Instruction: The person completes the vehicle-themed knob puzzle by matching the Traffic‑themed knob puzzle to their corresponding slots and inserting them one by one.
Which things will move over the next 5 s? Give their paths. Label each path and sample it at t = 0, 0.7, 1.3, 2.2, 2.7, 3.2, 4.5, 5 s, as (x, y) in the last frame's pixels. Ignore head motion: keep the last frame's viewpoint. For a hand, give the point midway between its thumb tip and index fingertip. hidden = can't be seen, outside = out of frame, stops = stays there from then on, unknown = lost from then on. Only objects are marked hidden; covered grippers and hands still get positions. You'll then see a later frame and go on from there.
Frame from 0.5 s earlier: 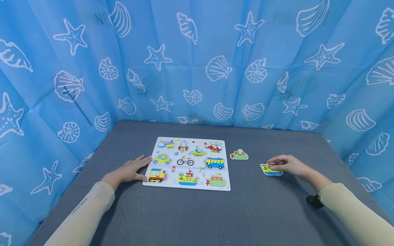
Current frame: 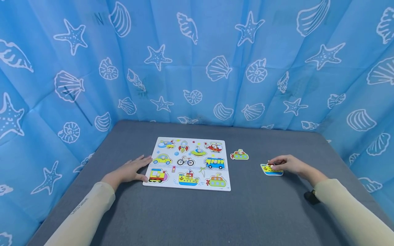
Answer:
yellow and blue ship puzzle piece: (272, 169) (272, 169) (269, 168) (255, 170) (245, 170) (236, 171) (213, 176) (207, 179)
right hand: (274, 166) (275, 168) (272, 166) (257, 169) (247, 169) (237, 168) (216, 173) (209, 176)

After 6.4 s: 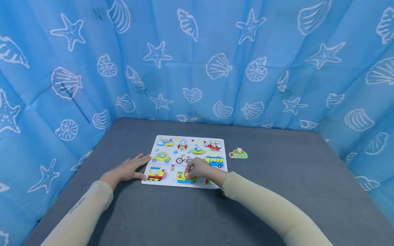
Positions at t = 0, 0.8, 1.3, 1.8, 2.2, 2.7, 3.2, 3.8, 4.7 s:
green submarine puzzle piece: (238, 154) (238, 154) (238, 154) (238, 154) (239, 154) (239, 155) (239, 160) (232, 167) hidden
right hand: (189, 176) (214, 163) (244, 149) (244, 152) (243, 152) (243, 154) (243, 159) (236, 166) unknown

